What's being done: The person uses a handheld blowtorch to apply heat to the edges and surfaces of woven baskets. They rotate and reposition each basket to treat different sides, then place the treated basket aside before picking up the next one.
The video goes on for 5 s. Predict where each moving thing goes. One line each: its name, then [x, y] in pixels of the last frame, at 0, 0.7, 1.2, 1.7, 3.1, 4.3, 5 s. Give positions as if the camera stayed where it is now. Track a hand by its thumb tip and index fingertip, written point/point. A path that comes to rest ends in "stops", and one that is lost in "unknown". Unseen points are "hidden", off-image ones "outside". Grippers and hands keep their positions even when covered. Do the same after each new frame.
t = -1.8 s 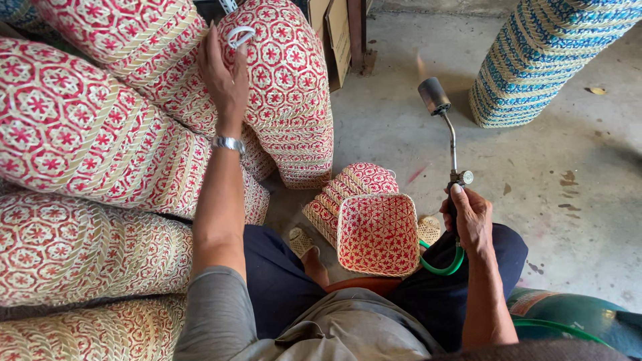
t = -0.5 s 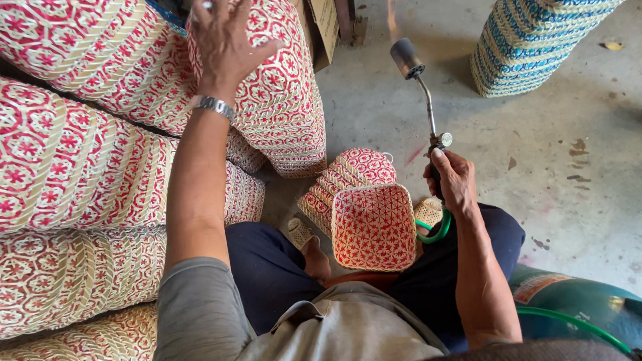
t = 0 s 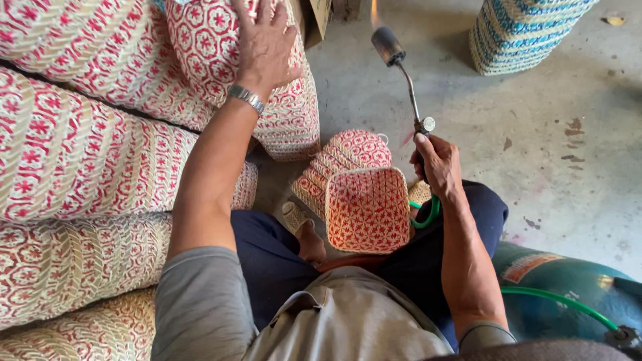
gas blowtorch with green hose: [417, 116] [434, 109] [430, 111] [437, 112] [394, 177] [373, 194] [382, 180]
red and cream woven basket with square rim: [367, 210] [367, 210] [358, 200] [374, 198] [205, 142] [176, 118] [213, 155]
left hand: [298, 67]/[289, 18] [346, 147]/[333, 143] [360, 241]/[364, 236] [370, 238]/[360, 235] [150, 165]/[168, 137] [131, 157]/[146, 126] [155, 147]/[169, 168]
right hand: [422, 136]/[415, 152] [433, 129]/[427, 146] [421, 133]/[425, 147] [430, 139]/[433, 151] [417, 198]/[421, 214] [398, 212]/[411, 224] [404, 199]/[415, 214]

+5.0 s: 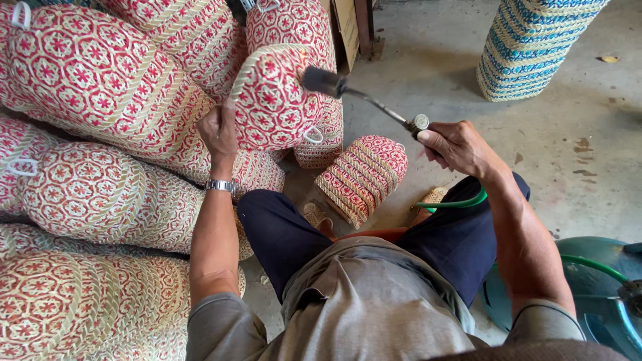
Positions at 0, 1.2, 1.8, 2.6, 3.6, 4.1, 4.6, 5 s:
gas blowtorch with green hose: [403, 120] [385, 126] [398, 124] [385, 143] [411, 124] [414, 114] [357, 83] [399, 89]
red and cream woven basket with square rim: [275, 97] [281, 102] [265, 85] [246, 83] [258, 84] [246, 68] [286, 80] [274, 78]
left hand: [226, 101]/[230, 124] [245, 109]/[251, 132] [244, 115]/[256, 102] [214, 122]/[219, 107] [260, 121]/[257, 107] [272, 134]/[279, 121] [301, 146]/[308, 134] [295, 145]/[299, 133]
right hand: [421, 131]/[430, 151] [409, 136]/[422, 148] [414, 141]/[422, 147] [408, 152]/[420, 164] [431, 138]/[443, 159] [431, 130]/[444, 152] [381, 103]/[393, 114] [411, 108]/[417, 124]

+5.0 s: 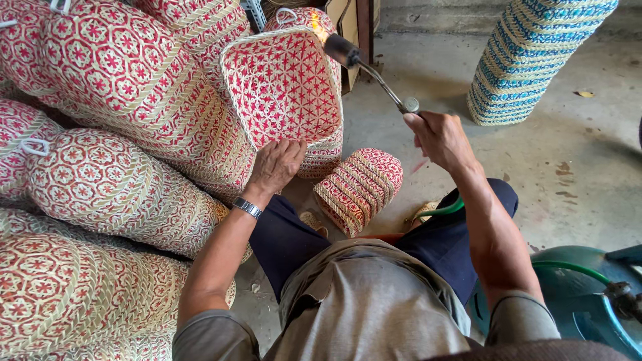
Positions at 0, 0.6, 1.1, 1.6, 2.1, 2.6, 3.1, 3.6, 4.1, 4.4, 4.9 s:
gas blowtorch with green hose: [397, 101] [413, 98] [434, 90] [423, 94] [365, 143] [368, 134] [383, 121] [379, 125] [393, 130] [385, 138] [366, 147]
red and cream woven basket with square rim: [282, 88] [308, 94] [365, 145] [363, 161] [327, 120] [317, 132] [314, 123] [296, 119] [282, 109] [284, 105] [293, 105]
left hand: [298, 151]/[302, 140] [331, 157]/[334, 145] [317, 146]/[297, 125] [321, 175]/[322, 175] [307, 161]/[305, 154] [301, 167]/[296, 153] [298, 165]/[290, 151] [290, 166]/[282, 155] [284, 158]/[274, 153] [282, 156]/[273, 152] [291, 154]/[283, 153]
right hand: [408, 118]/[413, 134] [391, 126]/[401, 134] [420, 121]/[433, 129] [419, 120]/[430, 128] [377, 167]/[386, 165] [387, 151]/[397, 152] [398, 144]/[412, 151] [395, 146]/[410, 151] [403, 155]/[415, 157] [397, 162]/[409, 162] [379, 170]/[391, 171]

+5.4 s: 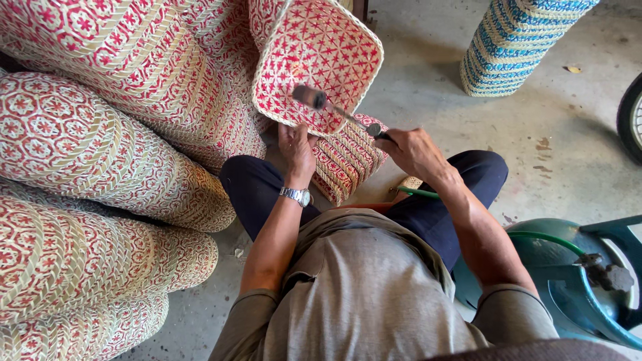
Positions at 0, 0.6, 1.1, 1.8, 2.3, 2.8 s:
gas blowtorch with green hose: [361, 124] [376, 128] [364, 115] [441, 77] [422, 83] [467, 71]
red and cream woven basket with square rim: [317, 65] [320, 68] [334, 81] [347, 103] [362, 124] [338, 42]
left hand: [305, 122]/[291, 110] [302, 121]/[289, 104] [304, 122]/[304, 113] [304, 124]/[299, 109] [347, 155]/[340, 125] [297, 68]/[298, 61]
right hand: [378, 139]/[389, 139] [394, 146]/[407, 149] [384, 133]/[394, 133] [418, 108]/[441, 119] [411, 113]/[421, 123] [460, 87]/[451, 104]

